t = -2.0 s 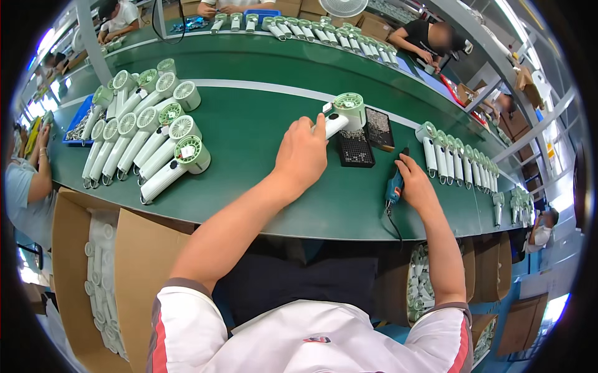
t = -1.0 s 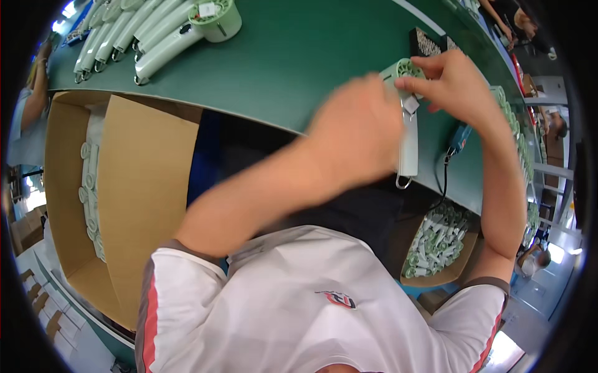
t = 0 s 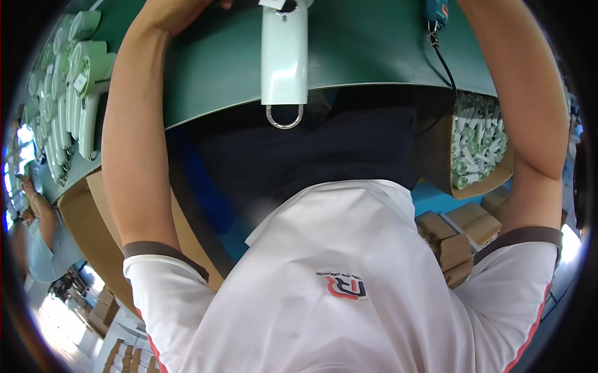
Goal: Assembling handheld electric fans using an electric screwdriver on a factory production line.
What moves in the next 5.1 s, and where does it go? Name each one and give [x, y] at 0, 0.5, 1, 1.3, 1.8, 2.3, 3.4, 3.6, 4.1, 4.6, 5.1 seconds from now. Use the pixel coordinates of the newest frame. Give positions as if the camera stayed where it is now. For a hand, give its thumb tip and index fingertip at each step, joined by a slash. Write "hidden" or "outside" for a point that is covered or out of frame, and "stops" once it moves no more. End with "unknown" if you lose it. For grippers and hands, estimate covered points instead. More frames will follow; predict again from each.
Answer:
mint-green handheld fan: [284, 23] [272, 29] [274, 27] [247, 31] [236, 20] [246, 18] [286, 17] [284, 16] [295, 17] stops
teal corded electric screwdriver: [436, 9] [436, 9] [436, 9] [436, 9] [436, 9] [436, 9] [436, 9] [436, 9] [436, 9] outside hidden
left hand: outside outside outside outside outside outside [259, 6]/outside [259, 8]/outside [271, 7]/outside stops
right hand: outside outside outside outside [318, 79]/[345, 74] outside outside outside outside outside unknown

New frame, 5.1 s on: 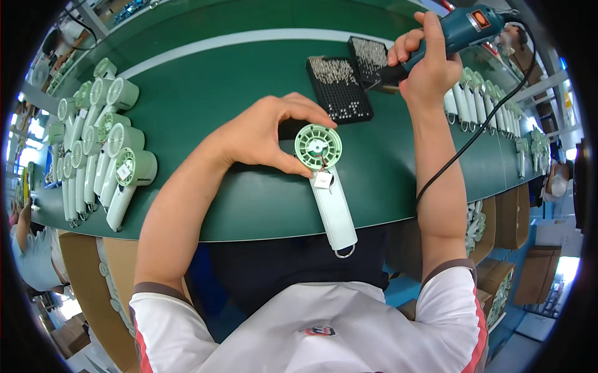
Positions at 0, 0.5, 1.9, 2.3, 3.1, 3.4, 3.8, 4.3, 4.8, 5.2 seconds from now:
mint-green handheld fan: [326, 185] [323, 185] [328, 183] [327, 185] [338, 182] [334, 179] [326, 185] stops
teal corded electric screwdriver: [439, 43] [421, 59] [411, 72] [297, 129] [302, 115] [300, 101] [395, 80] [439, 58] [428, 55] [424, 56]
left hand: [307, 174]/[332, 130] [307, 175]/[328, 131] [309, 174]/[332, 129] [307, 176]/[327, 131] [320, 173]/[332, 134] [319, 172]/[328, 134] [308, 172]/[321, 136] [309, 177]/[331, 132] stops
right hand: [433, 22]/[418, 15] [416, 25]/[400, 30] [461, 37]/[421, 20] [432, 45]/[364, 15] [318, 103]/[315, 107] [305, 107]/[309, 106] [365, 87]/[330, 78] [418, 38]/[406, 35] [406, 35]/[394, 34] [395, 39]/[386, 38]

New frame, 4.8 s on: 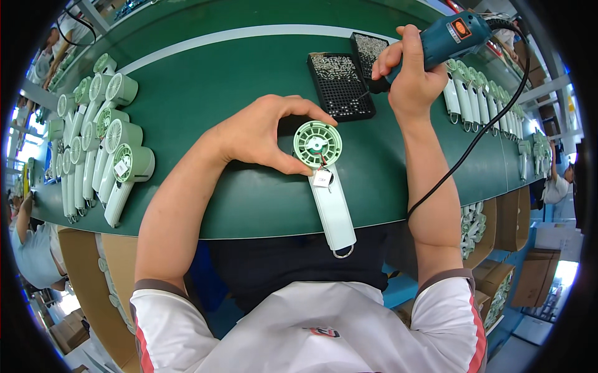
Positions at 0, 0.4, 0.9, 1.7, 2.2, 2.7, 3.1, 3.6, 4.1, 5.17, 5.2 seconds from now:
teal corded electric screwdriver: [433, 49] [429, 49] [419, 42] [443, 75] [397, 59] [355, 42] [471, 68] [429, 49] [418, 43] [448, 86] [447, 85]
right hand: [410, 30]/[398, 29] [398, 34]/[388, 32] [390, 27]/[383, 32] [444, 41]/[389, 18] [354, 45]/[329, 42] [300, 53]/[297, 63] [445, 39]/[408, 26] [410, 22]/[396, 30] [396, 22]/[383, 50] [477, 56]/[411, 29] [474, 57]/[408, 30]

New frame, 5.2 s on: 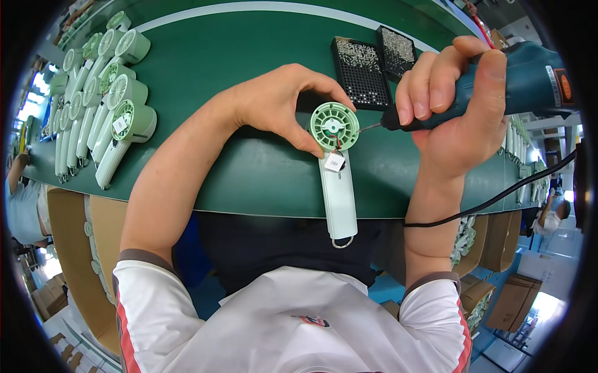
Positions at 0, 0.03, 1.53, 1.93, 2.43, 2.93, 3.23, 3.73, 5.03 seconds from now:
mint-green handheld fan: [335, 168] [336, 168] [326, 171] [336, 169] [330, 167] [335, 166] [342, 145] [371, 135] [382, 128]
teal corded electric screwdriver: [481, 90] [481, 89] [385, 54] [420, 67] [443, 111] [434, 113] stops
left hand: [318, 155]/[349, 112] [319, 154]/[349, 112] [305, 150]/[329, 115] [305, 148]/[332, 115] [312, 146]/[342, 107] [318, 138]/[346, 83] [323, 120]/[338, 65] [329, 144]/[349, 63] [298, 93]/[280, 25]
right hand: [510, 71]/[456, 31] [508, 71]/[453, 30] [330, 89]/[344, 74] [378, 80]/[370, 69] [436, 110]/[443, 86] [448, 106]/[442, 86] [357, 187]/[373, 147] [388, 179]/[407, 143] [364, 185]/[403, 159]

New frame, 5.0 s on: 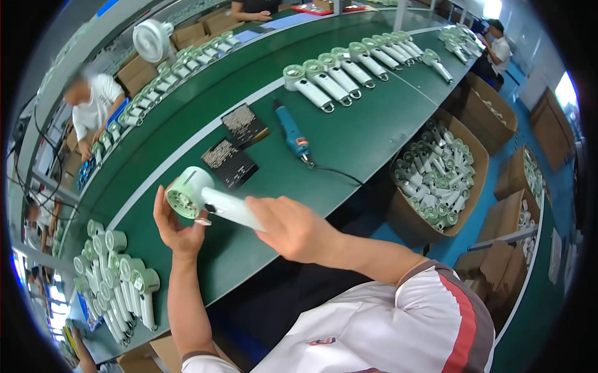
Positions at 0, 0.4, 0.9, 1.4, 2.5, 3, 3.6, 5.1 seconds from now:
mint-green handheld fan: [215, 201] [416, 73] [430, 71] [434, 71] stops
mint-green handheld fan: [146, 296] [146, 296] [146, 296] [146, 296] [149, 287] [156, 253] [173, 234] [209, 181]
teal corded electric screwdriver: [292, 131] [292, 131] [292, 131] [292, 131] [292, 131] [292, 131] [292, 131] [311, 101]
left hand: [206, 207]/[163, 187] [217, 201]/[196, 175] [216, 206]/[201, 182] [223, 205]/[207, 184] [155, 296]/[139, 288] [171, 248]/[163, 248] [189, 249]/[192, 211] [222, 180]/[225, 190]
right hand: [269, 225]/[257, 196] [422, 97]/[433, 87] [439, 86]/[446, 82] [444, 85]/[450, 82] [198, 208]/[187, 210] [217, 278]/[203, 259] [226, 259]/[220, 236] [309, 107]/[290, 87]

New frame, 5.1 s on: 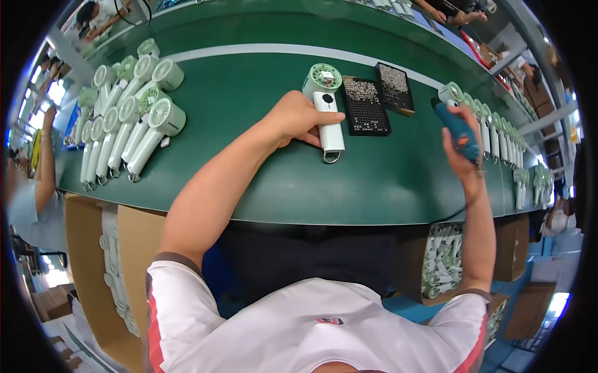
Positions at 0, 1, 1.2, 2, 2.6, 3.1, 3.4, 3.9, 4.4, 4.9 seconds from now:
mint-green handheld fan: [325, 104] [327, 109] [332, 113] [330, 114] [329, 114] [329, 112] [339, 111] [333, 113] stops
teal corded electric screwdriver: [457, 131] [441, 98] [437, 89] [427, 86] [425, 84] [402, 67] [407, 64] [418, 78] [438, 98] [432, 116]
left hand: [341, 117]/[327, 123] [330, 122]/[320, 130] [342, 124]/[332, 130] unknown
right hand: [451, 132]/[457, 108] [429, 78]/[409, 67] [430, 65]/[409, 73] [417, 68]/[404, 62] [413, 68]/[400, 64] [380, 56]/[373, 66] [380, 60]/[377, 65] [401, 63]/[392, 62] [446, 77]/[421, 63] [455, 100]/[414, 77]

